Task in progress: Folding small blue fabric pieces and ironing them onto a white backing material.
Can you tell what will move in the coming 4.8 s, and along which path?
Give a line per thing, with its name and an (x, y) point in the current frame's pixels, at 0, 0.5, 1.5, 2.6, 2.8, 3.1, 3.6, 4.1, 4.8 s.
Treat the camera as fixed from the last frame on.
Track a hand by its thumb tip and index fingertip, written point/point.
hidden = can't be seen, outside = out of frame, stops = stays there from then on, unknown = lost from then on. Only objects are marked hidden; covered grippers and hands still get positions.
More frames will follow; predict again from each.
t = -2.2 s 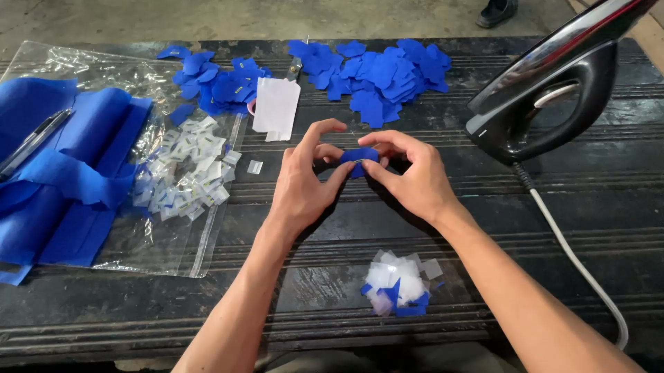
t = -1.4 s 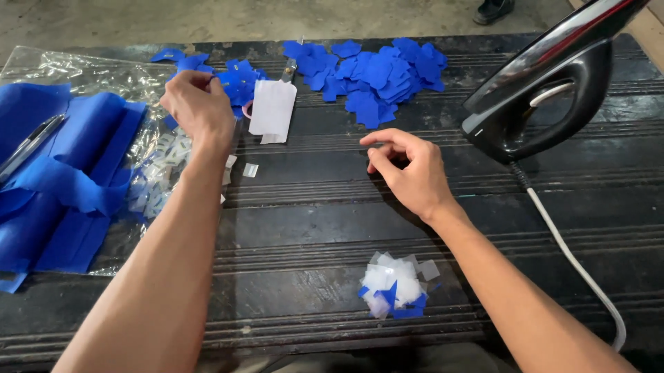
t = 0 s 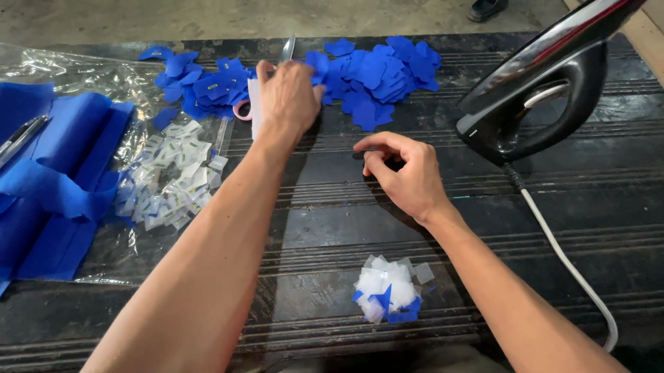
small blue fabric piece: (315, 63) hidden hidden (357, 162) (355, 162) (356, 163) (353, 163) stops
left hand: (326, 91)/(316, 81) (319, 89)/(319, 84) (336, 88)/(334, 99) (347, 177)/(352, 173) (349, 177)/(350, 175) (349, 177)/(349, 176) (350, 179)/(349, 178) (349, 178)/(346, 177) (320, 169)/(324, 168)

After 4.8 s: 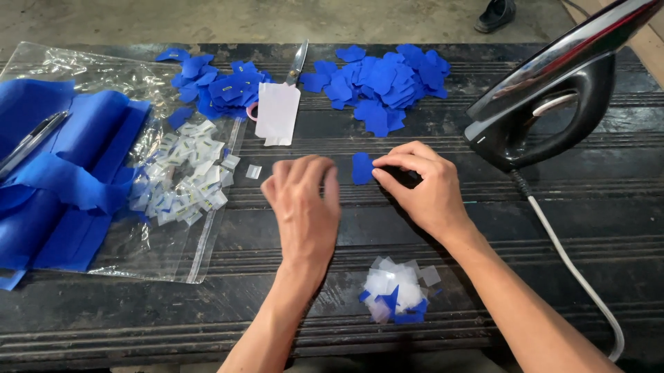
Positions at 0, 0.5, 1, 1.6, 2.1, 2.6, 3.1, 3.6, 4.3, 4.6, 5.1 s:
small translucent square label: (253, 171) (255, 171) (314, 166) (369, 167) (370, 164) (382, 153) (369, 162) (363, 166) stops
left hand: (331, 171)/(335, 170) (261, 171)/(253, 169) (313, 159)/(313, 156) (366, 156)/(371, 153) (361, 159)/(368, 155) (349, 152)/(353, 137) (356, 176)/(353, 160) stops
right hand: (374, 171)/(376, 164) (372, 171)/(374, 165) (371, 170)/(374, 162) (372, 163)/(376, 164) (370, 171)/(375, 157) (383, 160)/(385, 153) (373, 168)/(372, 160) (366, 174)/(367, 166) (364, 173)/(364, 163) (364, 173)/(365, 160) (365, 172)/(365, 150)

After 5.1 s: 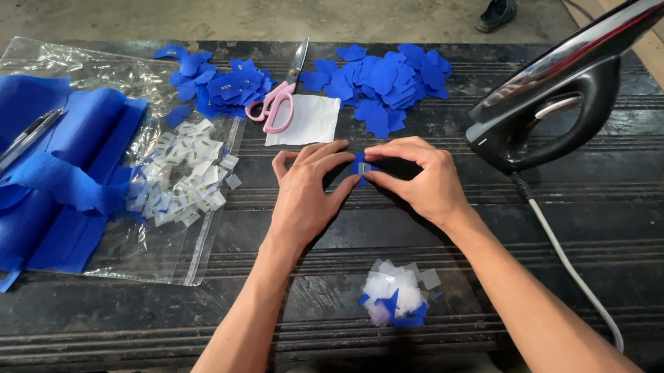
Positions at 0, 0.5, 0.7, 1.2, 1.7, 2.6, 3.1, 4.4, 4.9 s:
left hand: (356, 178)/(353, 159) (356, 178)/(353, 160) (356, 178)/(353, 159) (357, 177)/(354, 159) (356, 178)/(353, 160) (357, 178)/(352, 159) (357, 178)/(352, 159) (323, 164)/(323, 159) (325, 158)/(329, 140)
right hand: (366, 175)/(366, 152) (365, 172)/(365, 154) (365, 174)/(366, 153) (364, 174)/(366, 155) (364, 173)/(366, 155) (364, 176)/(366, 153) (363, 175)/(366, 153) (370, 174)/(370, 152) (383, 145)/(374, 134)

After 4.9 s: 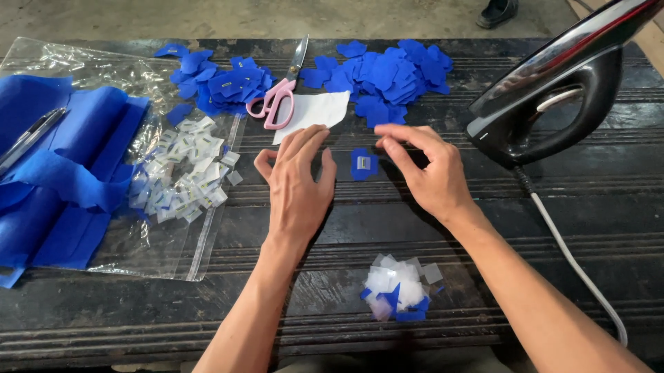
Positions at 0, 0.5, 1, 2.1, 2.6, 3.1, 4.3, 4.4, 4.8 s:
white cloth square: (311, 116) (358, 140) (366, 156) (365, 161) stops
black electric iron: (559, 89) (559, 89) (559, 89) (559, 89) (559, 89) (550, 80) (467, 162) (467, 162) (462, 161)
left hand: (326, 153)/(329, 135) (362, 183)/(376, 170) (368, 179)/(342, 144) (370, 183)/(343, 146) stops
right hand: (384, 140)/(375, 128) (394, 131)/(373, 138) (397, 136)/(381, 146) (397, 143)/(397, 142) (561, 126)/(613, 118) (576, 98)/(593, 99) (431, 149)/(465, 131) (428, 153)/(463, 132) (426, 148)/(454, 131)

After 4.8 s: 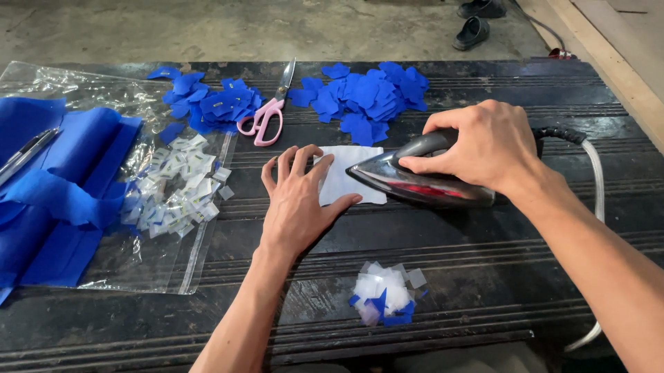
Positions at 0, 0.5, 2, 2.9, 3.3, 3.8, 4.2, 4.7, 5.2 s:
black electric iron: (439, 172) (437, 173) (437, 176) (433, 174) (461, 127) (477, 93) (501, 99) stops
left hand: (360, 196)/(333, 161) (360, 196)/(334, 162) (362, 202)/(330, 160) (361, 200)/(334, 162) (362, 201)/(332, 162) (362, 198)/(333, 162) (368, 202)/(334, 149) (367, 207)/(346, 170) (346, 185)/(338, 186)
right hand: (405, 160)/(431, 145) (405, 165)/(427, 141) (413, 170)/(433, 148) (405, 161)/(431, 144) (457, 92)/(479, 93) (518, 73)/(515, 86) (545, 89)/(532, 108) (519, 128)/(530, 135) (390, 173)/(391, 169)

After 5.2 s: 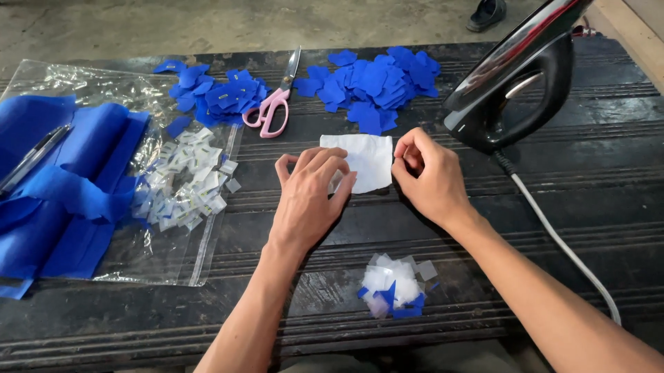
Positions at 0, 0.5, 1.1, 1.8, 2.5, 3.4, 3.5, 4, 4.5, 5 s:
small blue fabric piece: hidden (368, 171) (354, 167) stops
small translucent square label: hidden hidden (357, 165) (357, 165) (355, 166) (353, 167) (353, 167) (354, 167) (359, 170) (371, 219)
white cloth square: (358, 163) (353, 157) (330, 124) (302, 125) stops
left hand: (353, 175)/(346, 177) (364, 188)/(349, 168) (320, 156)/(325, 138) (333, 150)/(291, 136) (357, 179)/(347, 157) stops
right hand: (399, 162)/(401, 158) (376, 158)/(381, 163) (367, 172)/(367, 164) (367, 174)/(366, 166) (369, 164)/(365, 154) (360, 170)/(361, 160) (361, 170)/(361, 160) (361, 172)/(359, 161) (361, 168)/(363, 167) (374, 218)/(377, 206)

